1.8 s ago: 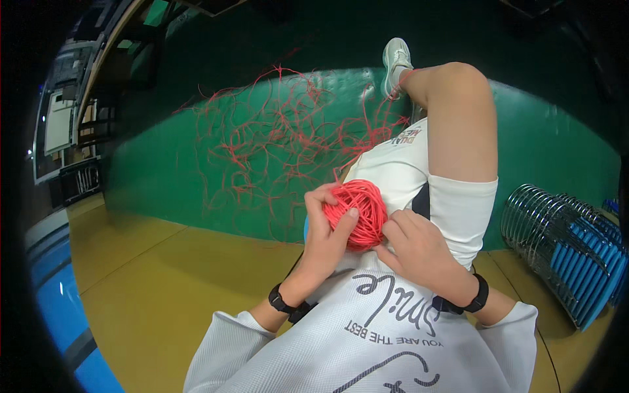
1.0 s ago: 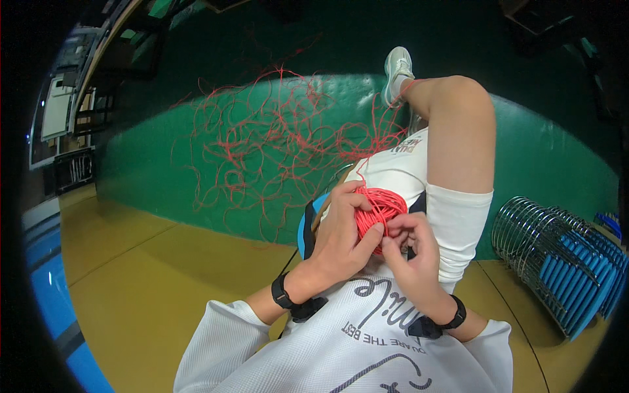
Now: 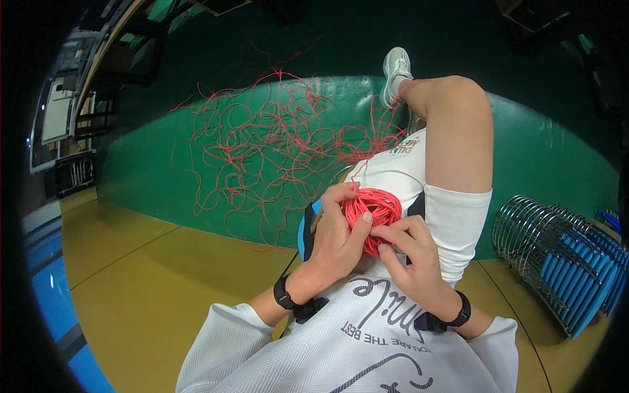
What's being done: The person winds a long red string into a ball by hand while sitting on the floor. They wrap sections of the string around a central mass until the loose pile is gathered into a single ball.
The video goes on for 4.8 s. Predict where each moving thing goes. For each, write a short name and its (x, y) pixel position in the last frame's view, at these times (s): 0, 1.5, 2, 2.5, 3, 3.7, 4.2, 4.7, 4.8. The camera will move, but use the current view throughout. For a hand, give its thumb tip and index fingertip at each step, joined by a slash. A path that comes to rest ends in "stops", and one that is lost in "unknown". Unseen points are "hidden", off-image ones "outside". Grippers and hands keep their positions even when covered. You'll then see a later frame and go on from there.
ball of red string: (372, 219) (373, 258) (374, 248) (375, 245) (369, 240) (367, 233) (356, 227) (372, 228) (374, 227)
left hand: (366, 216)/(350, 192) (366, 284)/(358, 242) (363, 278)/(356, 211) (358, 274)/(370, 238) (356, 270)/(362, 237) (359, 274)/(358, 223) (362, 242)/(357, 195) (374, 261)/(364, 189) (374, 261)/(361, 190)
right hand: (385, 247)/(376, 230) (372, 227)/(364, 235) (375, 210)/(369, 212) (380, 203)/(353, 203) (379, 203)/(351, 187) (376, 199)/(354, 188) (364, 218)/(347, 182) (384, 185)/(366, 172) (389, 183)/(373, 173)

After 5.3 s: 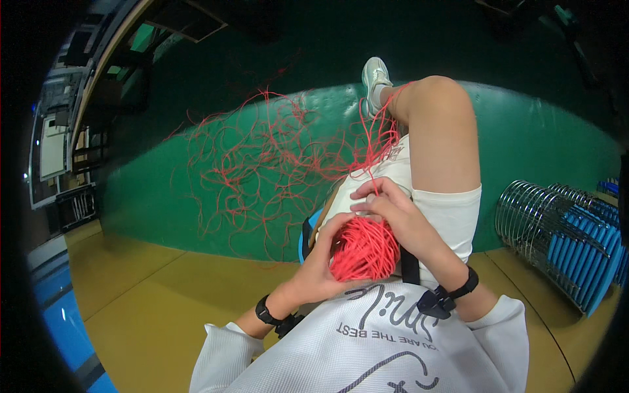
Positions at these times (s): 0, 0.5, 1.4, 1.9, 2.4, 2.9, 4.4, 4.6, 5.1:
ball of red string: (364, 250) (368, 259) (353, 248) (348, 240) (354, 250) (348, 228) (224, 330) (205, 347) (243, 255)
left hand: (369, 281)/(347, 208) (360, 278)/(377, 234) (345, 235)/(356, 225) (338, 253)/(349, 209) (341, 271)/(360, 213) (329, 229)/(319, 194) (200, 364)/(201, 265) (178, 372)/(161, 284) (220, 284)/(223, 191)
right hand: (372, 189)/(359, 196) (362, 209)/(339, 215) (366, 211)/(366, 213) (375, 186)/(354, 191) (360, 200)/(339, 218) (362, 196)/(344, 203) (373, 8)/(359, 13) outside (318, 147)/(316, 169)

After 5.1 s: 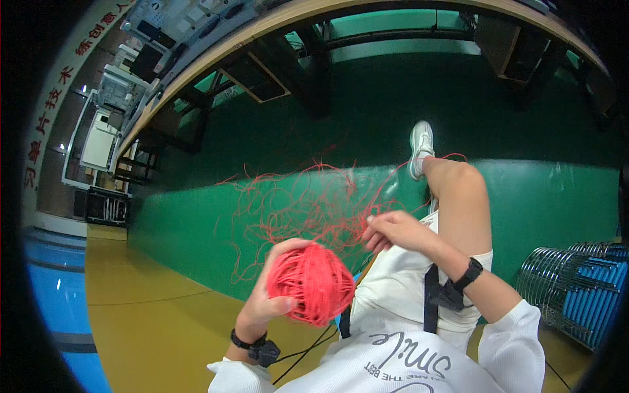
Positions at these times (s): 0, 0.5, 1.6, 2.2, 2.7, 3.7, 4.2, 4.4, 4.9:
ball of red string: (311, 284) (354, 268) (363, 277) (358, 275) (374, 263) (384, 254) (389, 261) stops
left hand: (294, 299)/(299, 238) (351, 278)/(346, 232) (358, 280)/(358, 242) (356, 292)/(350, 241) (370, 279)/(359, 238) (367, 221)/(368, 238) (371, 230)/(368, 243) (371, 230)/(371, 241) (360, 245)/(360, 241)
right hand: (367, 218)/(362, 235) (384, 208)/(369, 223) (358, 220)/(366, 237) (370, 226)/(352, 225) (393, 225)/(368, 237) (397, 228)/(392, 231) (393, 222)/(379, 236) (394, 219)/(386, 238) (403, 218)/(392, 238)

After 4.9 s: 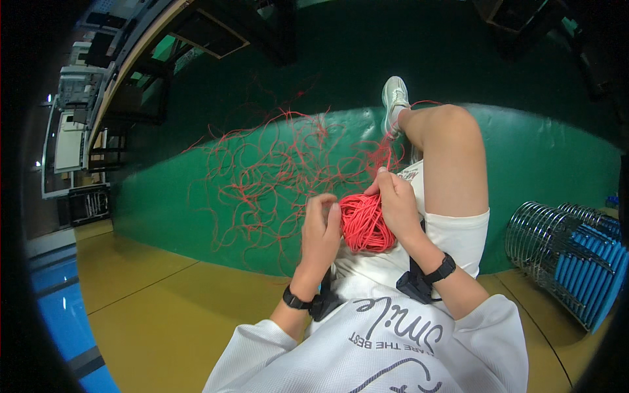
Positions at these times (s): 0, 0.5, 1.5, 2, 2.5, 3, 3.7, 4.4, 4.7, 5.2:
ball of red string: (367, 222) (351, 221) (347, 211) (344, 213) (354, 225) (359, 225) (358, 217) (359, 215) (358, 212) (351, 202)
left hand: (332, 204)/(333, 197) (325, 201)/(359, 203) (344, 223)/(328, 195) (339, 218)/(333, 195) (337, 246)/(342, 197) (322, 230)/(362, 208) (336, 215)/(356, 202) (327, 208)/(356, 198) (319, 200)/(360, 193) (310, 203)/(345, 187)
right hand: (381, 169)/(370, 192) (348, 212)/(357, 216) (358, 210)/(351, 207) (360, 210)/(347, 198) (367, 196)/(356, 165) (377, 193)/(356, 184) (370, 193)/(360, 183) (375, 183)/(363, 185) (377, 186)/(366, 177) (376, 183)/(368, 170)

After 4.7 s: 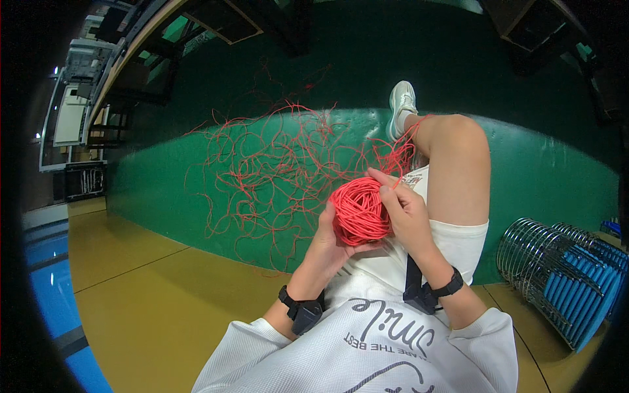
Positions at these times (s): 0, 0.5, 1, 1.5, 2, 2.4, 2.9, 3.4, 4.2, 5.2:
ball of red string: (361, 211) (353, 200) (345, 194) (358, 213) (359, 231) (367, 227) (368, 227) (364, 229) (213, 212) (195, 225)
left hand: (323, 195)/(363, 192) (312, 197)/(348, 185) (302, 195)/(341, 178) (332, 203)/(344, 194) (366, 245)/(350, 201) (370, 239)/(358, 199) (368, 236)/(357, 198) (370, 246)/(356, 196) (143, 231)/(180, 143) (133, 234)/(184, 123)
right hand: (383, 187)/(372, 177) (381, 184)/(373, 170) (378, 185)/(374, 164) (377, 194)/(372, 172) (380, 218)/(369, 201) (397, 212)/(380, 210) (396, 207)/(383, 215) (388, 219)/(380, 221) (323, 160)/(335, 124) (420, 120)/(415, 106)

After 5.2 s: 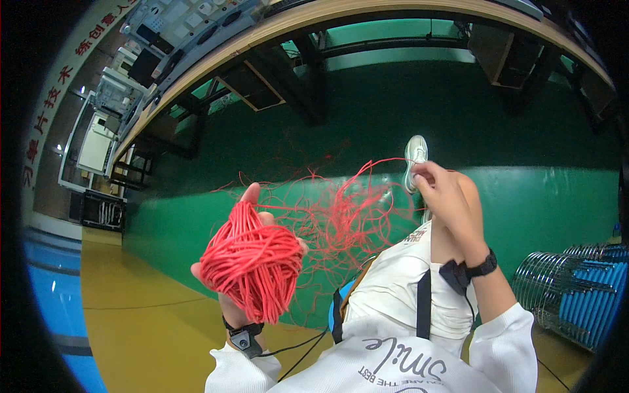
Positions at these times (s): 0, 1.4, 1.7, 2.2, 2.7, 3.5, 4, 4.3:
ball of red string: (252, 262) (285, 267) (209, 243) (232, 214) (156, 218) (344, 269) (373, 275) (384, 286)
left hand: (203, 262)/(243, 191) (240, 272)/(272, 236) (163, 266)/(201, 214) (202, 228)/(230, 199) (139, 233)/(152, 207) (350, 303)/(342, 220) (381, 298)/(377, 235) (386, 314)/(379, 243)
right hand: (416, 183)/(411, 172) (425, 76)/(417, 96) (467, 109)/(465, 116) (578, 110)/(580, 115) (589, 121)/(584, 117) (376, 212)/(370, 216) (371, 249)/(360, 243) (384, 250)/(381, 251)

